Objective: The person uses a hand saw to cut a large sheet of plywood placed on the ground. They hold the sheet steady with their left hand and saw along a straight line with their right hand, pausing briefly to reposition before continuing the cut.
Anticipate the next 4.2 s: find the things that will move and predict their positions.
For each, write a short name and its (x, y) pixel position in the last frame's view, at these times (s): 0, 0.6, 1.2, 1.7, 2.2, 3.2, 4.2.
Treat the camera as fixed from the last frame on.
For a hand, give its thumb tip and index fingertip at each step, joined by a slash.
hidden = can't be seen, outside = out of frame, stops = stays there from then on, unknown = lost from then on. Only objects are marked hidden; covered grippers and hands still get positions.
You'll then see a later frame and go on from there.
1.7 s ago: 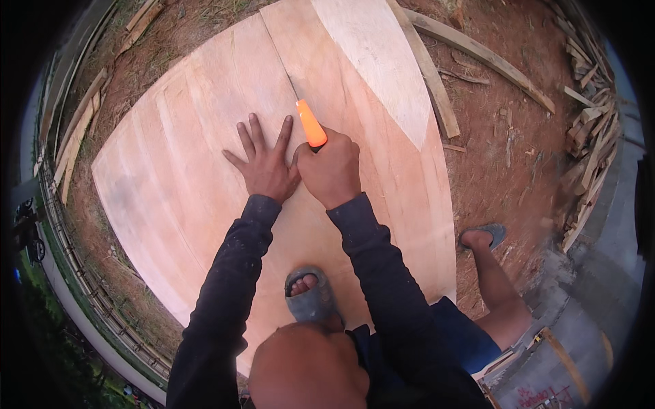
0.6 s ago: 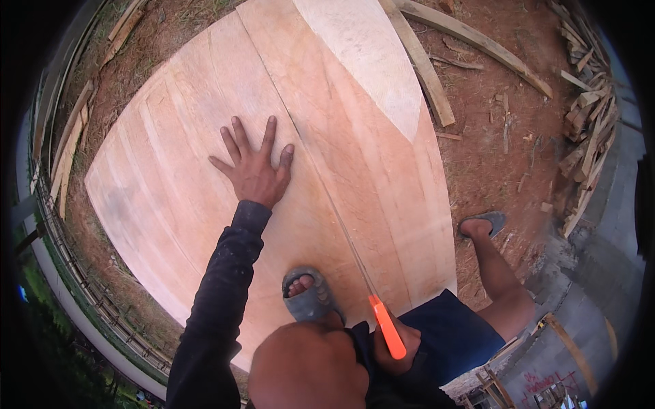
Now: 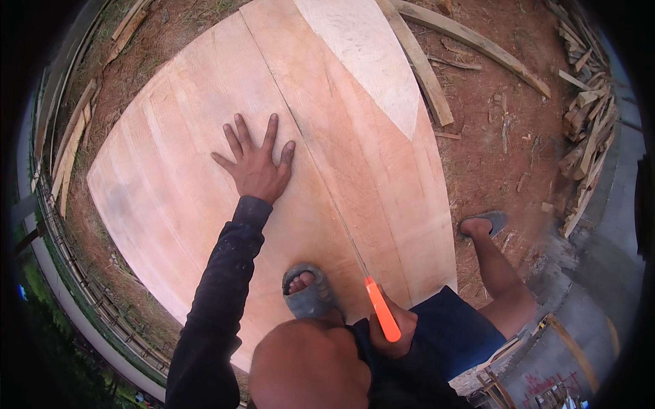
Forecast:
hand saw with orange handle: (360, 261) (350, 232) (334, 195) (303, 107) (336, 212) (337, 206) (334, 211)
right hand: (372, 302)/(376, 276) (361, 276)/(364, 246) (343, 241)/(349, 208) (311, 158)/(316, 132) (350, 256)/(351, 226) (350, 249)/(352, 220) (353, 251)/(352, 227)

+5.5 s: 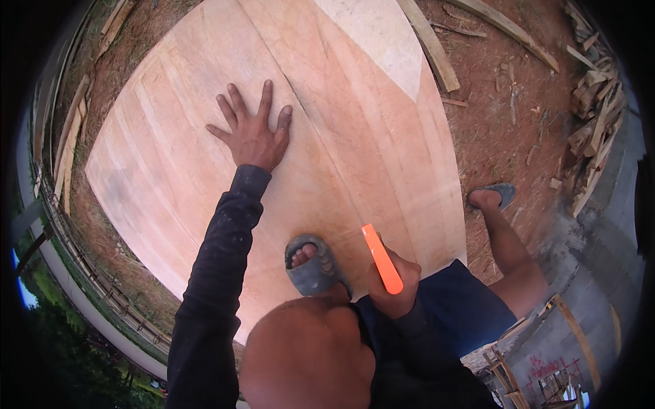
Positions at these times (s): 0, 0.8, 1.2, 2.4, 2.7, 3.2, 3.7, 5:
hand saw with orange handle: (360, 215) (314, 101) (376, 250) (336, 156) (370, 237) (379, 252) (339, 164) (355, 219)
right hand: (371, 250)/(369, 229) (329, 146)/(328, 134) (391, 291)/(389, 272) (350, 200)/(349, 185) (387, 278)/(383, 260) (396, 295)/(393, 281) (352, 207)/(351, 189) (368, 266)/(372, 241)

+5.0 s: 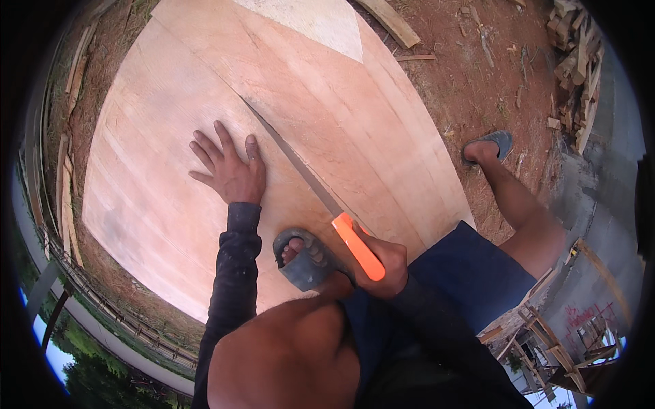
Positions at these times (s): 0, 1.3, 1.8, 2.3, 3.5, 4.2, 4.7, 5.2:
hand saw with orange handle: (330, 203) (373, 253) (357, 220) (293, 150) (287, 153) (396, 269) (299, 151) (303, 158)
right hand: (355, 251)/(351, 223) (396, 295)/(393, 281) (380, 258)/(373, 238) (318, 188)/(313, 157) (305, 197)/(305, 162) (417, 306)/(415, 299) (316, 184)/(322, 182) (321, 187)/(329, 191)

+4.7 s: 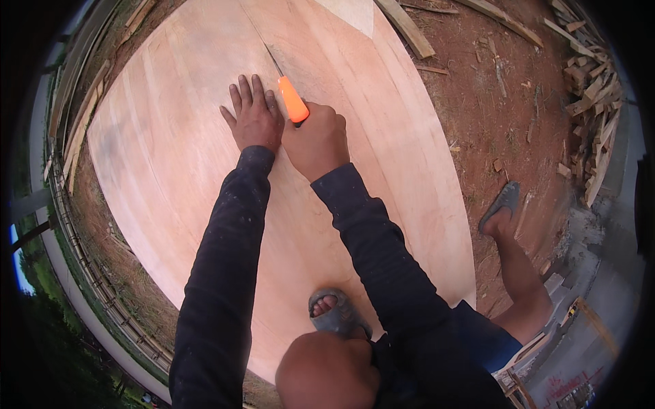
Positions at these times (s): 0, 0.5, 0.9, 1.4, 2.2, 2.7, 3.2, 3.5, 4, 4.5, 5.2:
hand saw with orange handle: (287, 87) (289, 93) (364, 241) (313, 144) (361, 242) (327, 167) (304, 97) (365, 252) (347, 209) (298, 110) (319, 154)
right hand: (295, 122)/(302, 125) (298, 127)/(306, 135) (383, 291)/(381, 260) (331, 190)/(331, 185) (379, 291)/(377, 265) (344, 215)/(343, 209) (313, 130)/(324, 140) (388, 305)/(382, 287) (363, 257)/(360, 240) (307, 146)/(314, 151) (336, 198)/(336, 190)

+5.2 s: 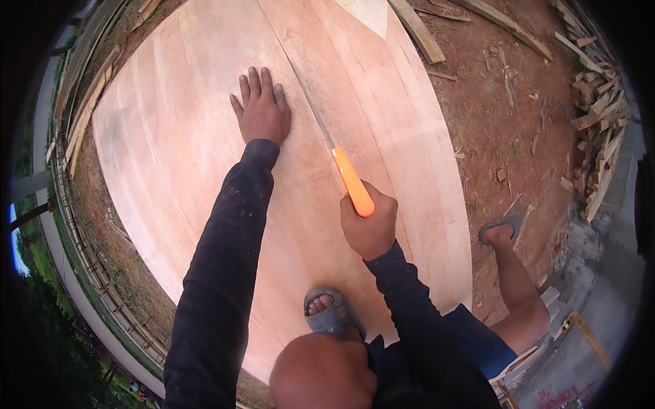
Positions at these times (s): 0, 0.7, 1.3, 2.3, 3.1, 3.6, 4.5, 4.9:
hand saw with orange handle: (335, 148) (347, 170) (343, 136) (329, 149) (324, 100) (319, 119) (363, 220) (332, 110)
right hand: (349, 194)/(349, 186) (362, 218)/(360, 207) (357, 185)/(356, 178) (341, 198)/(340, 179) (330, 138)/(333, 134) (328, 162)/(330, 161) (375, 264)/(373, 253) (338, 144)/(347, 155)

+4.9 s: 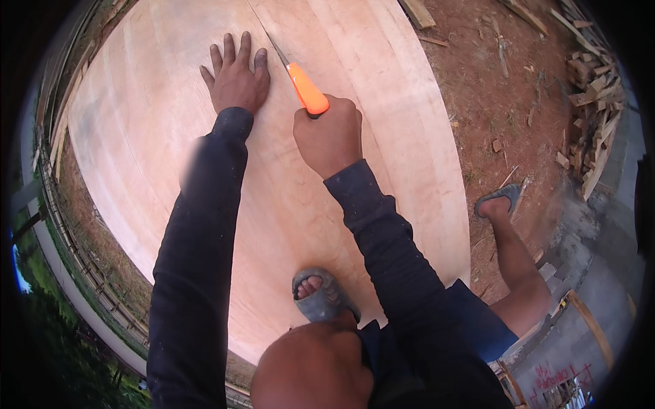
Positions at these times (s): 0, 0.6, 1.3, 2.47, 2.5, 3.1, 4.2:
hand saw with orange handle: (296, 74) (299, 94) (298, 71) (304, 79) (299, 77) (297, 70) (333, 187)
right hand: (306, 110)/(317, 122) (309, 141)/(312, 139) (310, 108)/(315, 112) (319, 144)/(324, 146) (309, 117)/(317, 125) (303, 105)/(313, 115) (351, 237)/(350, 214)

